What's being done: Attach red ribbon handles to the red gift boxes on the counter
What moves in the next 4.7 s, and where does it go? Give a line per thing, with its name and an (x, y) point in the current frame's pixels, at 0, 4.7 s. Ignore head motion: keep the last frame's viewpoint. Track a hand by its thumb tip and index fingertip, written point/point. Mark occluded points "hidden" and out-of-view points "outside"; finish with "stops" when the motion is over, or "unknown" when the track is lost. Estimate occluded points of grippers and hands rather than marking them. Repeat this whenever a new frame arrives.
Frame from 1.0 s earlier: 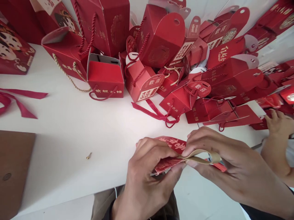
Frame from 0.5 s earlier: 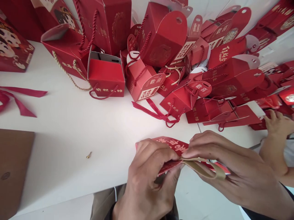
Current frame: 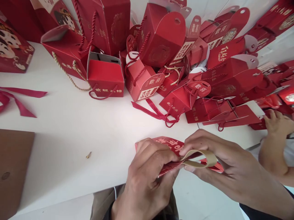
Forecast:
red gift bag with gold strap handle: (175, 154) outside
bunch of red satin ribbons: (14, 99) outside
left hand: (181, 164)/(182, 162) outside

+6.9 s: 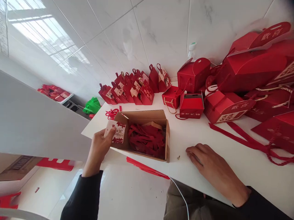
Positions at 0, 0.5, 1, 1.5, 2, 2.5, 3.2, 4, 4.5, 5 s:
open cardboard box of straps: (142, 136) (142, 136) (166, 145) (165, 141) (166, 145) (165, 146) (164, 145) (164, 147) (163, 145) (164, 142)
left hand: (117, 127)/(116, 132) (118, 132)/(117, 131) (133, 144)/(136, 140) (134, 144)/(138, 140) (134, 144)/(138, 139) (134, 145)/(138, 138) (133, 145)/(138, 136) (135, 143)/(138, 141) (136, 141)/(138, 142) (137, 141)/(138, 141)
right hand: (187, 153)/(183, 155) (200, 146)/(196, 143) (159, 143)/(154, 136) (153, 157)/(154, 154) (159, 142)/(158, 142) (153, 142)/(154, 138) (153, 143)/(154, 138) (156, 131)/(150, 131) (156, 155)/(151, 143) (163, 142)/(155, 130)

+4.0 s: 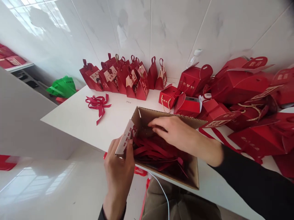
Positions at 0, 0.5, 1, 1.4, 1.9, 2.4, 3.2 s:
open cardboard box of straps: (163, 147) (164, 145) (165, 141) (153, 135) (142, 130) stops
small brass fastener: (170, 158) (170, 158) (170, 158) (170, 158) (172, 141) (173, 125) (136, 117)
left hand: (130, 141)/(132, 138) (131, 138)/(131, 139) (132, 138)/(132, 138) (122, 135)/(117, 135) (114, 125)/(108, 125) (115, 131)/(114, 133) (116, 128)/(118, 130)
right hand: (154, 129)/(147, 128) (148, 155)/(143, 142) (158, 142)/(151, 127) (197, 124)/(192, 127) (191, 144)/(191, 148) (172, 126)/(172, 127) (138, 117)/(135, 118)

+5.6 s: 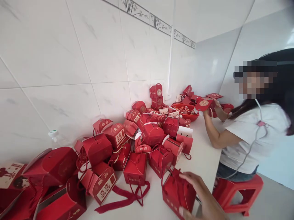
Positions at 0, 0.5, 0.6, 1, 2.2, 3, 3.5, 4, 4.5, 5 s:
red gift box with rounded flaps and cord handles: (178, 193) outside outside outside outside outside outside outside outside outside
right hand: (183, 202)/(177, 177) outside outside outside (138, 202)/(135, 200) outside outside outside (130, 219)/outside outside

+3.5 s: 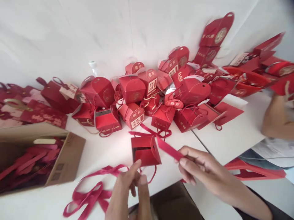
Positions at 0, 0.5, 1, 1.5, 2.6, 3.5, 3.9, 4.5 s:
red gift box with rounded flaps and cord handles: (146, 150) (144, 154) (144, 155) (145, 155) (139, 160) (142, 159) (144, 162) (145, 163)
single red satin ribbon: (175, 153) (176, 157) (181, 168) (178, 169) (163, 177) (164, 175) (168, 177) (169, 180)
right hand: (176, 161)/(180, 174) (168, 148)/(175, 159) (158, 143)/(167, 155) (152, 143)/(154, 148) (136, 148)/(136, 151) (137, 146)/(136, 149) (139, 152)/(142, 156) (139, 154)/(141, 160)

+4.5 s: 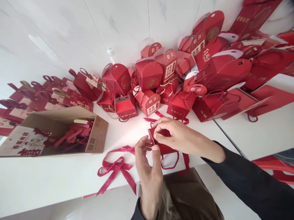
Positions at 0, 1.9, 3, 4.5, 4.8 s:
red gift box with rounded flaps and cord handles: (162, 142) (152, 151) (162, 145) (156, 148) (162, 145)
single red satin ribbon: (185, 160) (161, 135) (157, 114) (141, 129) (151, 147)
left hand: (152, 144)/(147, 137) (138, 137)/(143, 142) (154, 118)/(158, 121) (152, 134)/(153, 134) (152, 132)/(160, 127)
right hand: (155, 135)/(157, 140) (170, 132)/(167, 123) (165, 117)/(149, 112) (154, 130)/(151, 133) (156, 129)/(153, 134)

